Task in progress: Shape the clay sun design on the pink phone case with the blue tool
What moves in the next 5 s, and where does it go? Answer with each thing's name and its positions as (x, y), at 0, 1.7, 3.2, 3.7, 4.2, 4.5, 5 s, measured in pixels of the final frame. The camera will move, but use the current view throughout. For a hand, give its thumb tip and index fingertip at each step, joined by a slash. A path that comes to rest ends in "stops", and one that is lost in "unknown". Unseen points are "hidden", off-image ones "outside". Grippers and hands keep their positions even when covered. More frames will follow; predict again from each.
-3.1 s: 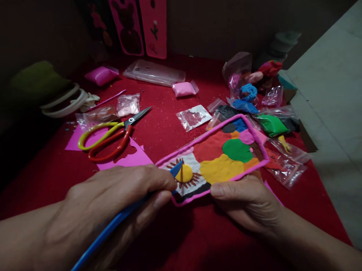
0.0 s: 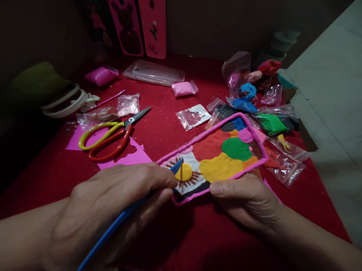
blue sculpting tool: (129, 210) hidden (126, 211) (124, 212) (122, 213) (123, 212) (120, 216)

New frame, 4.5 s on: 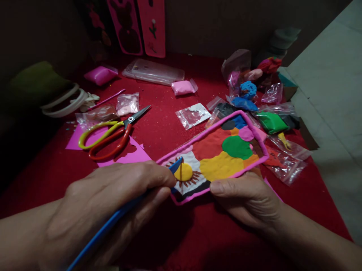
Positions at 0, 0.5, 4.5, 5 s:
blue sculpting tool: (123, 211) (120, 214) (118, 190) (76, 191)
left hand: (155, 203)/(156, 190) (155, 194)/(166, 192) (160, 185)/(172, 192) (135, 171)/(149, 168)
right hand: (209, 189)/(198, 145) (208, 191)/(198, 144) (209, 189)/(198, 146) (211, 183)/(203, 138)

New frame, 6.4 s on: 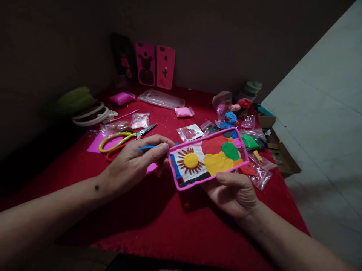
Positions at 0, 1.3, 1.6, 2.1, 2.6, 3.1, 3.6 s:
pink phone case with clay sun design: (208, 158) (189, 161) (183, 185) (172, 173) stops
blue sculpting tool: (157, 147) (150, 133) (140, 130) (124, 123) (157, 145) (148, 155) hidden
small clear bag of brown clay: hidden hidden hidden (224, 181) (224, 181) (225, 180) (227, 174)
left hand: (175, 146)/(175, 148) (159, 133)/(162, 130) (151, 128)/(159, 129) (135, 120)/(148, 122) (157, 152)/(171, 144) (136, 169)/(157, 161) (149, 164)/(163, 156)
right hand: (215, 174)/(200, 144) (220, 147)/(208, 146) (203, 153)/(197, 156) (176, 129)/(174, 132) (239, 162)/(233, 160) (225, 187)/(217, 170) (231, 166)/(225, 172)

